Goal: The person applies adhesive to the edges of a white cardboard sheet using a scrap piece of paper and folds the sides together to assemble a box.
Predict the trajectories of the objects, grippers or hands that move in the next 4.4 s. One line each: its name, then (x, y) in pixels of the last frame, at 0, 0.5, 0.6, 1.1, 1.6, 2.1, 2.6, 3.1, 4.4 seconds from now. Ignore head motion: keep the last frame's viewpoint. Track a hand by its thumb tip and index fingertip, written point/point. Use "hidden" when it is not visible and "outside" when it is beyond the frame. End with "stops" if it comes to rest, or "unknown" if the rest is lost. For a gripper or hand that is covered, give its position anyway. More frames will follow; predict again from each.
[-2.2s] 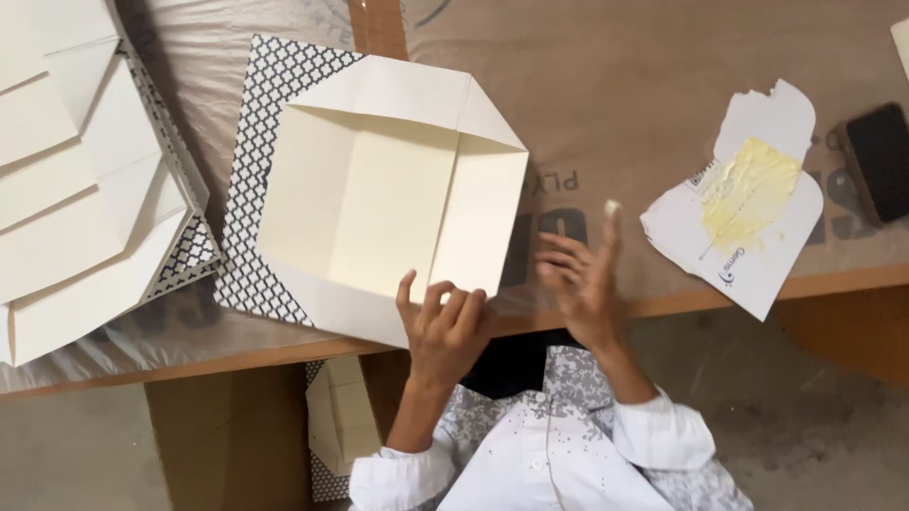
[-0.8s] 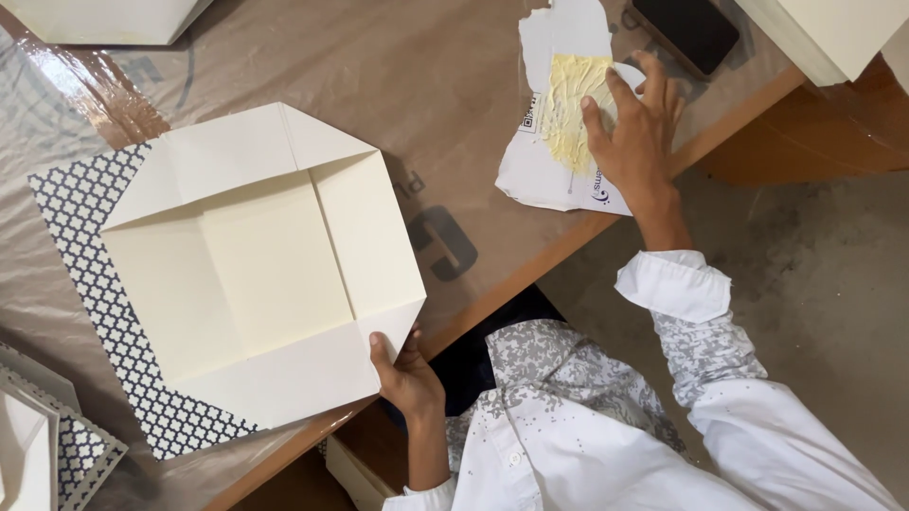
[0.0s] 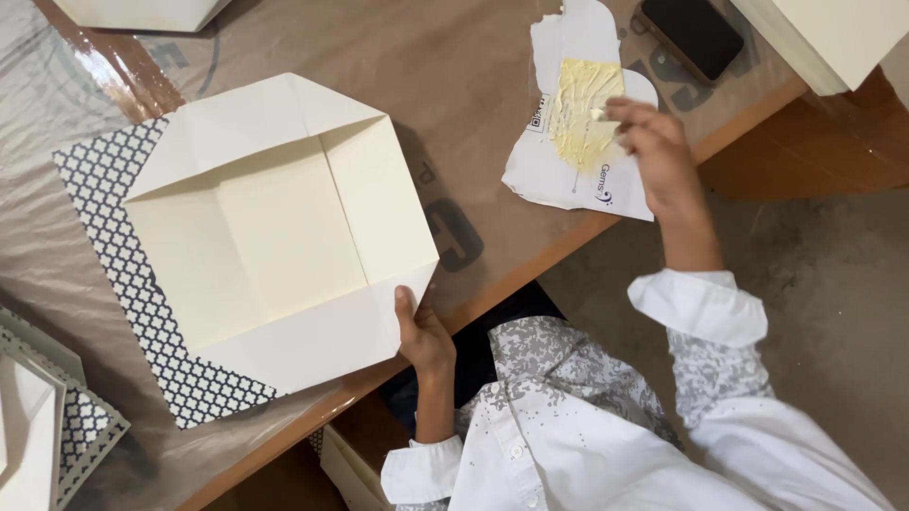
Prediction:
white cardboard folding box with patterned cover: (270, 238) (285, 260) (285, 263) (289, 266) (286, 268) (278, 268) (271, 263) (273, 263) (282, 248)
left hand: (400, 292)/(404, 275) (408, 336)/(397, 314) (410, 342)/(397, 318) (416, 342)/(404, 318) (413, 340)/(407, 319) (403, 337)/(397, 314) (395, 336)/(387, 314) (398, 336)/(380, 314) (408, 311)/(408, 296)
right hand: (624, 143)/(604, 119) (473, 215)/(456, 166) (450, 213)/(433, 165) (430, 198)/(402, 163) (443, 222)/(408, 194) (462, 289)/(424, 275) (452, 240)/(419, 215) (455, 249)/(407, 240) (581, 134)/(579, 101)

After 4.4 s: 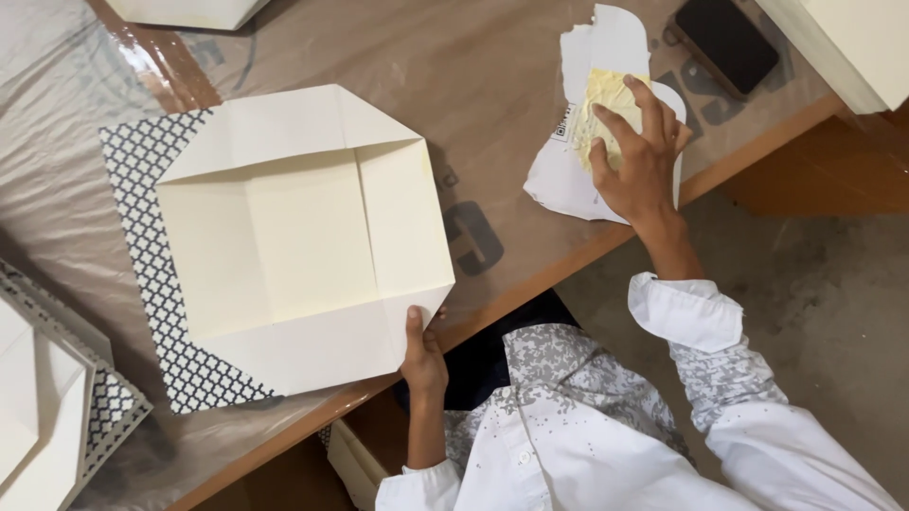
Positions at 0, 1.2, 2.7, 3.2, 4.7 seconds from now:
white cardboard folding box with patterned cover: (295, 241) (303, 228) (303, 239) (306, 239) (311, 226)
left hand: (415, 310)/(415, 296) (384, 310)/(389, 280) (389, 334)/(399, 303) (386, 335)/(398, 302) (388, 311)/(397, 280)
right hand: (595, 145)/(595, 112) (585, 178)/(544, 164) (459, 260)/(429, 232) (481, 300)/(444, 289) (499, 268)/(448, 252)

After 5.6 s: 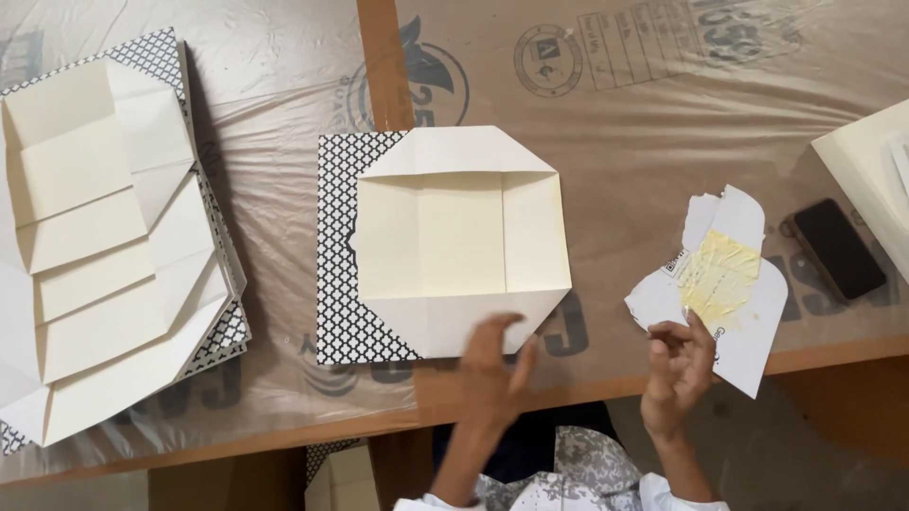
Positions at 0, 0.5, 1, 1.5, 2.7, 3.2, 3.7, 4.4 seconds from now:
white cardboard folding box with patterned cover: (452, 238) (458, 242) (445, 269) (446, 270) (450, 266) (447, 259) stops
left hand: (532, 338)/(516, 317) (509, 361)/(482, 296) (530, 375)/(500, 315) (535, 377)/(504, 315) (536, 370)/(504, 311) (535, 367)/(504, 309) (532, 362)/(494, 304) (534, 343)/(500, 298)
right hand: (656, 343)/(686, 313) (633, 347)/(664, 318) (693, 325)/(707, 302) (673, 298)/(691, 279) (692, 313)/(682, 291) (717, 348)/(690, 324) (701, 340)/(686, 307) (685, 305)/(669, 275)

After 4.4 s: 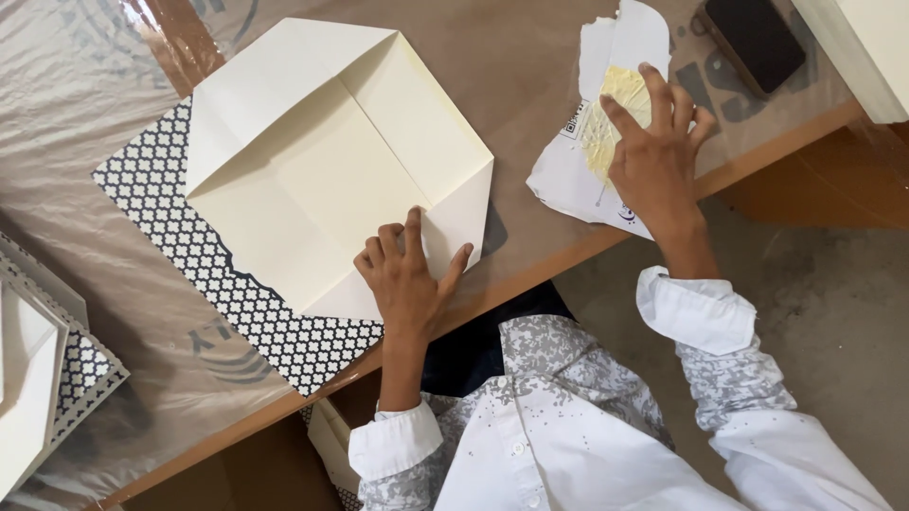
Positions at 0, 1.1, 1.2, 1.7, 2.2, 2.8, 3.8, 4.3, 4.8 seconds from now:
left hand: (468, 248)/(413, 210) (426, 210)/(420, 214) (424, 213)/(420, 216) (425, 219)/(425, 227) (421, 218)/(423, 226) (420, 218)/(420, 223) (429, 221)/(422, 227) stops
right hand: (630, 145)/(607, 112) (624, 194)/(602, 156) (577, 207)/(562, 168) (512, 198)/(495, 164) (517, 256)/(486, 244) (526, 217)/(484, 208) (584, 135)/(606, 93) (583, 134)/(604, 103) (609, 133)/(609, 123)

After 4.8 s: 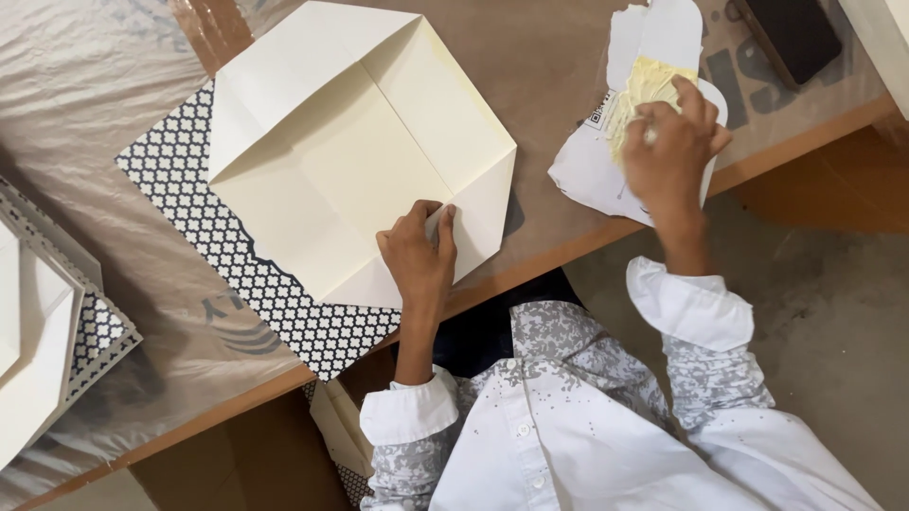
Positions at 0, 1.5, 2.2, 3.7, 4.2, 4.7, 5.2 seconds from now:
white cardboard folding box with patterned cover: (345, 168) (348, 169) (343, 153) (348, 165) (349, 203) (353, 206) (357, 201)
left hand: (450, 208)/(442, 213) (444, 199)/(444, 210) (438, 196)/(439, 207) (439, 205)/(409, 215) (430, 229)/(434, 231) (435, 220)/(439, 220) (440, 214)/(446, 216)
right hand: (639, 127)/(639, 117) (529, 212)/(515, 172) (541, 207)/(524, 171) (630, 184)/(638, 145) (645, 129)/(652, 96) (656, 131)/(660, 91) (660, 139)/(666, 109)

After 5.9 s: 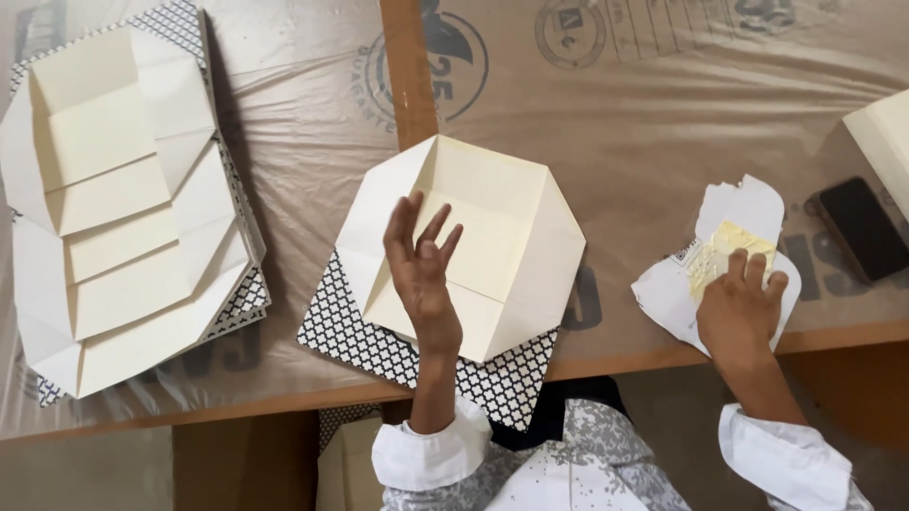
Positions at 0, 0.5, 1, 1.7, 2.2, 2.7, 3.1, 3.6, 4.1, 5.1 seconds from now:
white cardboard folding box with patterned cover: (454, 264) (450, 270) (457, 274) (471, 274) (475, 279) (475, 280) (475, 280) (472, 275) (471, 275) (461, 283)
left hand: (427, 245)/(399, 201) (516, 303)/(495, 287) (527, 312)/(523, 315) (537, 280)/(540, 288) (539, 278)/(546, 285) (540, 278)/(547, 285) (538, 275)/(545, 285) (535, 272)/(542, 281) (533, 270)/(541, 280) (524, 267)/(531, 274)
right hand: (720, 294)/(730, 288) (799, 304)/(784, 284) (779, 312)/(719, 282) (610, 339)/(600, 300) (599, 311)/(596, 275) (590, 323)/(592, 281) (575, 335)/(583, 296) (561, 362)/(567, 323) (597, 296)/(591, 261) (590, 304)/(566, 269)

